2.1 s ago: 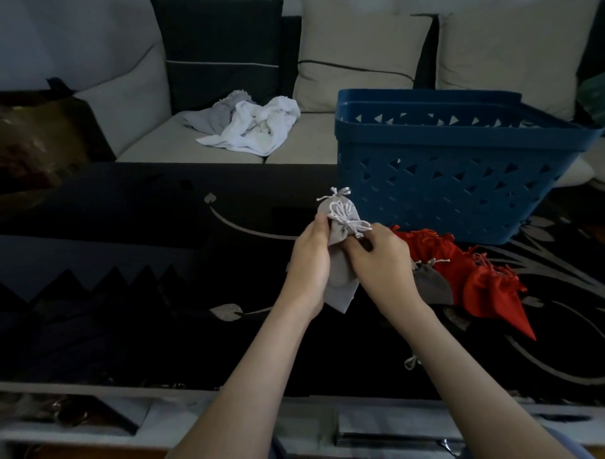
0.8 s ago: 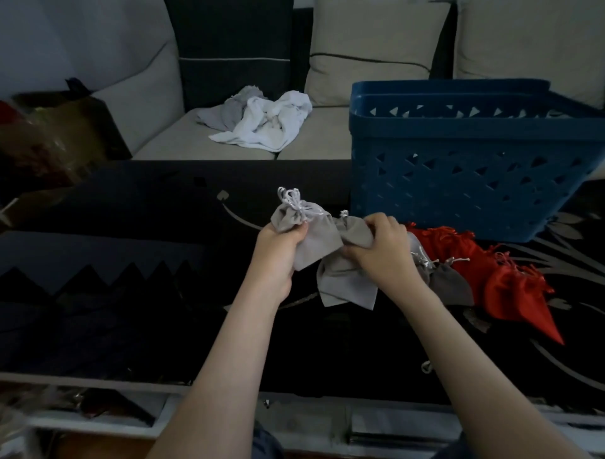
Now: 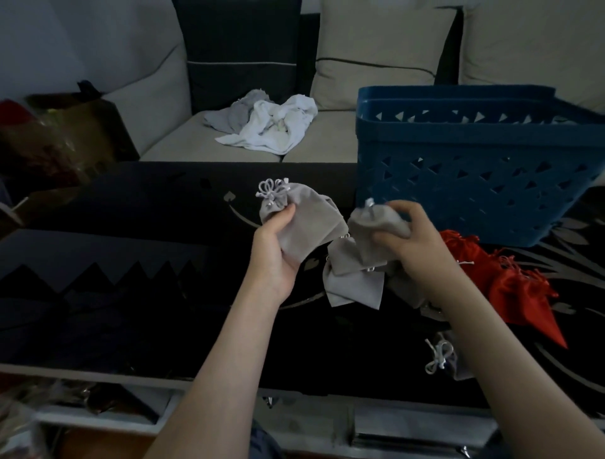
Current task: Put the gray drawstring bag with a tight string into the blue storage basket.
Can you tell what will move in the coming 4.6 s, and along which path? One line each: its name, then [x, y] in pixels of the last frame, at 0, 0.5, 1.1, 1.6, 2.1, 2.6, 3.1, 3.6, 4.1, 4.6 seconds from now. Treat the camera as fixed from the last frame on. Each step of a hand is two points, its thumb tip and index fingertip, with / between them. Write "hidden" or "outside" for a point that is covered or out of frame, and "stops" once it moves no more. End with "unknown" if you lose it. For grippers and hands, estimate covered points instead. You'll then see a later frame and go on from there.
bunch of light gray drawstring bags: [304, 220] [346, 230] [362, 236] [366, 226] [366, 244] [355, 234] [352, 238] [358, 163] [391, 103] [395, 176]
light gray drawstring bag: [375, 234] [366, 241] [370, 244] hidden hidden hidden hidden hidden hidden hidden
left hand: [298, 209]/[317, 210] [354, 216]/[357, 221] [341, 207]/[366, 217] [354, 225]/[377, 222] [370, 216]/[385, 230] [329, 211]/[351, 216] [355, 224]/[367, 224] [354, 166]/[370, 140] [382, 105]/[378, 104] [375, 154]/[369, 161]
right hand: [374, 231]/[384, 204] [349, 234]/[361, 203] [371, 242]/[367, 206] [368, 223]/[374, 208] [355, 238]/[357, 228] [386, 221]/[380, 215] [371, 235]/[375, 214] [365, 155]/[368, 145] [409, 112]/[408, 82] [409, 169]/[408, 173]

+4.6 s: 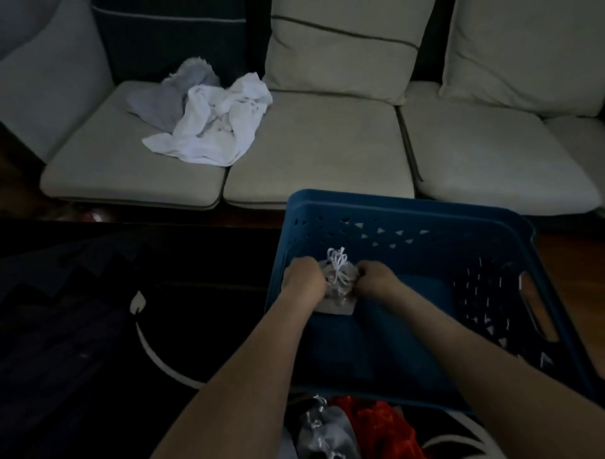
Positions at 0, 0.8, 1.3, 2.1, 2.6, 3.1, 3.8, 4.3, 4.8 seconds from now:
bunch of light gray drawstring bags: [276, 455] [276, 455] [271, 458] outside outside outside [336, 290] [331, 321] [329, 331]
left hand: [311, 276]/[305, 273] [267, 295]/[274, 295] outside [227, 455]/outside outside [185, 446]/[214, 451] [314, 285]/[316, 284] [313, 308]/[304, 309] [316, 315]/[321, 304]
right hand: [353, 285]/[353, 282] [271, 313]/[251, 304] [277, 449]/[297, 433] outside outside outside/[229, 449] [343, 315]/[332, 317] [343, 318]/[344, 318] [385, 311]/[388, 335]

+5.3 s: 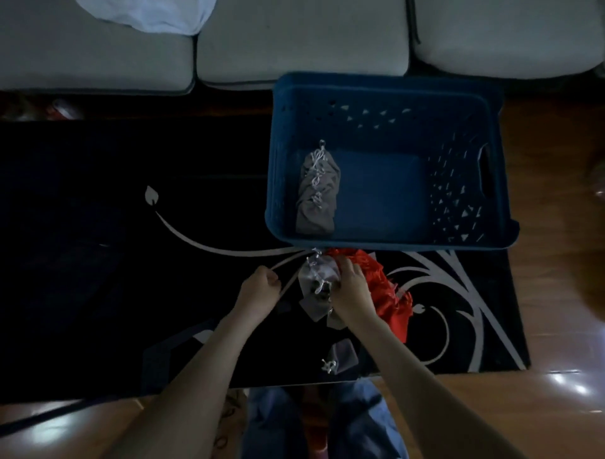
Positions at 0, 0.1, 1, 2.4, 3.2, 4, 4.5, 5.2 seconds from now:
small stack of gray drawstring bags: [320, 272] [316, 274] [296, 282] [270, 276] [243, 251] [323, 218] [322, 219] [307, 219]
dark gray drawstring bag: [315, 304] [315, 304] [315, 304] [315, 304] [315, 304] [315, 304] [315, 304] [263, 299]
left hand: [276, 280]/[276, 279] [282, 280]/[282, 282] [294, 288]/[297, 286] [253, 270]/[257, 277] [201, 225]/[228, 236] [312, 218]/[294, 206] [311, 211]/[286, 194] [241, 278]/[235, 255]
right hand: [334, 283]/[336, 252] [330, 279]/[340, 252] [298, 271]/[303, 283] [263, 284]/[273, 266] [251, 241]/[235, 231] [319, 222]/[320, 219] [316, 221]/[320, 211] [288, 290]/[283, 272]

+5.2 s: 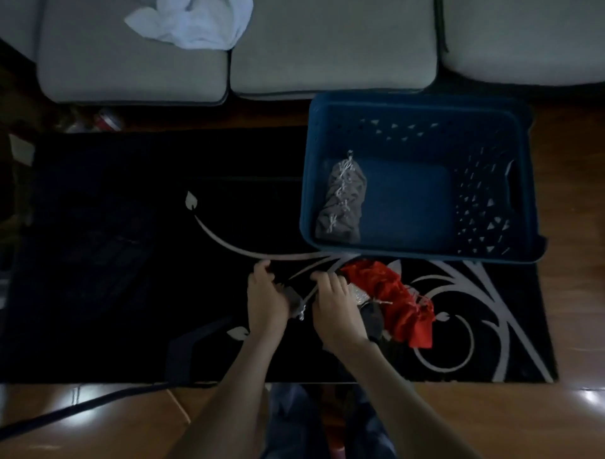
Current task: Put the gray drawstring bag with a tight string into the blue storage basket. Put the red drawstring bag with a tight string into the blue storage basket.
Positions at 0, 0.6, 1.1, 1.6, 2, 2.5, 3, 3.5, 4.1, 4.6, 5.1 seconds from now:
dark gray drawstring bag: [291, 302] [299, 315] [308, 304] [328, 310] [339, 319] [326, 316] [336, 319] [345, 320] [351, 321] [317, 315] [306, 319]
dark gray drawstring bag: hidden [327, 339] [330, 320] [340, 316] [343, 320] hidden hidden hidden hidden hidden hidden
dark gray drawstring bag: [372, 320] [372, 320] hidden hidden hidden [400, 333] [394, 327] [350, 330] [356, 325] hidden hidden
dark gray drawstring bag: [362, 361] [362, 361] [362, 361] [362, 361] [362, 361] [362, 361] [362, 361] [362, 361] [362, 361] [348, 372] [341, 366]
left hand: [274, 282]/[268, 260] [296, 310]/[290, 297] [306, 303]/[313, 298] [324, 302]/[328, 298] [338, 309]/[347, 313] [323, 308]/[327, 309] [331, 313]/[336, 314] [339, 319]/[349, 316] [353, 329]/[359, 326] [314, 314]/[319, 314] [301, 321]/[303, 317]
right hand: [319, 295]/[313, 278] [332, 324]/[332, 320] [331, 308]/[330, 302] [341, 299]/[340, 290] [349, 302]/[345, 295] [373, 323]/[382, 312] [396, 325]/[411, 323] [354, 329]/[355, 321] [360, 328]/[360, 321] [354, 352]/[352, 349] [340, 349]/[344, 334]

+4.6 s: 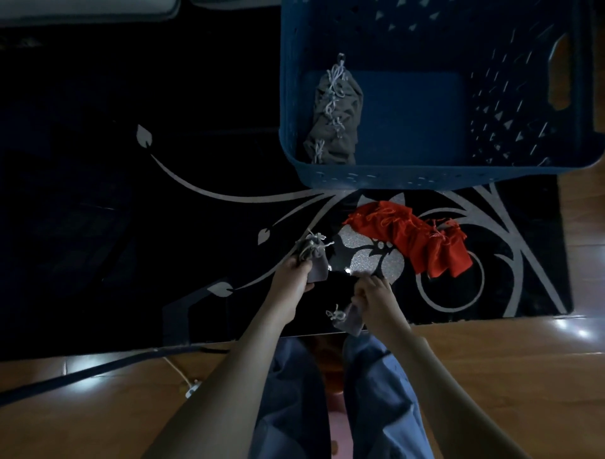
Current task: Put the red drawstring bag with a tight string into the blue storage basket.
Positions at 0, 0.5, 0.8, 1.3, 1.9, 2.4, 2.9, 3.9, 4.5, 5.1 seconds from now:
dark gray drawstring bag: [313, 260] [299, 267] [301, 269] [320, 266] [399, 88] [376, 87] [374, 101] stops
dark gray drawstring bag: [351, 318] [342, 314] [337, 284] [324, 280] hidden hidden hidden hidden hidden hidden
bunch of red drawstring bags: [443, 249] [443, 249] [443, 249] [443, 249] [443, 249] [443, 249] [443, 249] [409, 256] [393, 260] [376, 269]
left hand: [309, 259]/[315, 258] [294, 268]/[297, 263] [295, 272]/[300, 265] [317, 255]/[326, 248] [346, 118]/[362, 108] [346, 106]/[344, 110] [415, 131]/[433, 130] [405, 261]/[392, 266] [401, 259]/[390, 254] [401, 280]/[392, 252]
right hand: [357, 297]/[354, 293] [341, 295]/[344, 279] [350, 280]/[351, 274] [324, 263]/[321, 260] [391, 108]/[405, 100] [375, 88]/[380, 87] [506, 121]/[489, 105] [427, 267]/[429, 259] [421, 275]/[415, 255] [389, 269]/[386, 263]

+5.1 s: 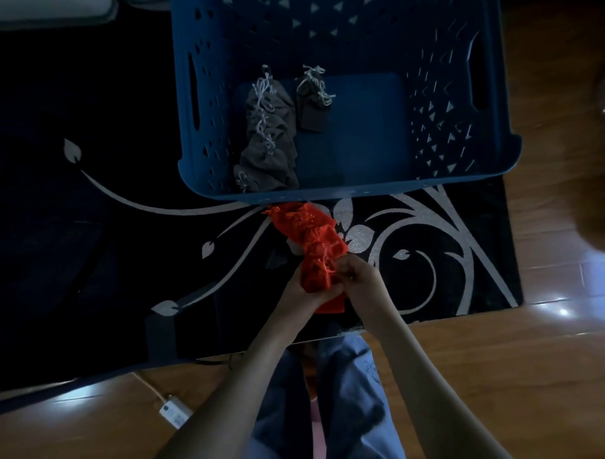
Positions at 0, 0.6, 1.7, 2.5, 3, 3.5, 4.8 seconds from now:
bunch of red drawstring bags: [321, 277] [300, 276] [260, 264] [267, 260] [266, 260] [259, 257] [256, 162]
bunch of red drawstring bags: [304, 225] [304, 225] [307, 247] [313, 248] [303, 245] [276, 261] [300, 174]
left hand: [343, 289]/[334, 260] [316, 276]/[315, 259] [265, 263]/[264, 254] [268, 261]/[270, 251] [269, 262]/[271, 251] [273, 270]/[276, 249] [210, 126]/[246, 132]
right hand: [335, 277]/[330, 271] [306, 277]/[297, 268] [325, 273]/[327, 264] [334, 256]/[336, 240] [314, 246]/[310, 213] [286, 267]/[283, 249] [318, 183]/[310, 161]

